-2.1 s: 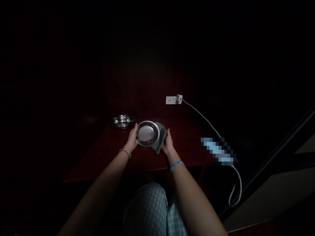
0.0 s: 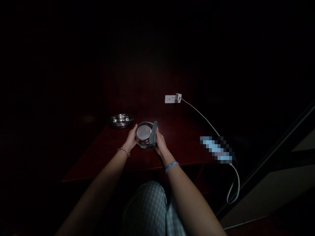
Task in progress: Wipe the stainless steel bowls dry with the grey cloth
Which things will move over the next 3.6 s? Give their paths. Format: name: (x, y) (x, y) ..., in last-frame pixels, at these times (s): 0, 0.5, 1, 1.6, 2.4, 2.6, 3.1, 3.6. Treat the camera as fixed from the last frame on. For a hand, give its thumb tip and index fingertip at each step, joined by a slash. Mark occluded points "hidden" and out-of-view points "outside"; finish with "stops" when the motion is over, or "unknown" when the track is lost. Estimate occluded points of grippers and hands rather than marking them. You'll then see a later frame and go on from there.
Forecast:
stainless steel bowl: (145, 134) (152, 132) (149, 133) (151, 132) (147, 135) (147, 135) (153, 131) (148, 131)
grey cloth: (154, 134) (162, 134) (158, 134) (161, 134) (156, 135) (158, 135) (162, 133) (156, 135)
left hand: (139, 123)/(140, 125) (144, 126)/(146, 127) (143, 126)/(143, 126) (143, 125)/(145, 125) (141, 124)/(142, 126) (141, 124)/(143, 126) (145, 127)/(146, 127) (140, 125)/(142, 124)
right hand: (154, 127)/(151, 128) (164, 130)/(160, 130) (161, 128)/(157, 129) (163, 129)/(157, 128) (157, 128)/(152, 130) (159, 128)/(153, 129) (164, 130)/(158, 127) (159, 128)/(153, 129)

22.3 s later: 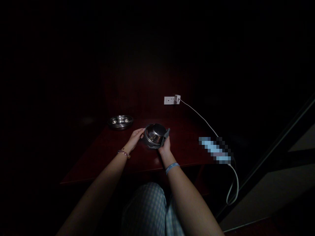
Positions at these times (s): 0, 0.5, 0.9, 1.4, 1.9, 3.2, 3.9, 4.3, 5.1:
left hand: (146, 128)/(146, 133) (146, 128)/(146, 134) (147, 128)/(146, 134) (147, 128)/(146, 134) (147, 128)/(146, 134) (147, 128)/(146, 134) (147, 128)/(146, 133) (149, 136)/(149, 136) (152, 146)/(154, 143)

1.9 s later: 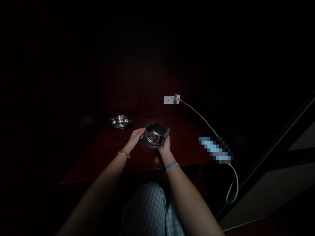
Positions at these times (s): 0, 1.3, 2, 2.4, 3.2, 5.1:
left hand: (147, 128)/(146, 133) (147, 128)/(146, 134) (147, 128)/(146, 133) (149, 136)/(148, 136) (152, 146)/(154, 143) (153, 145)/(154, 144)

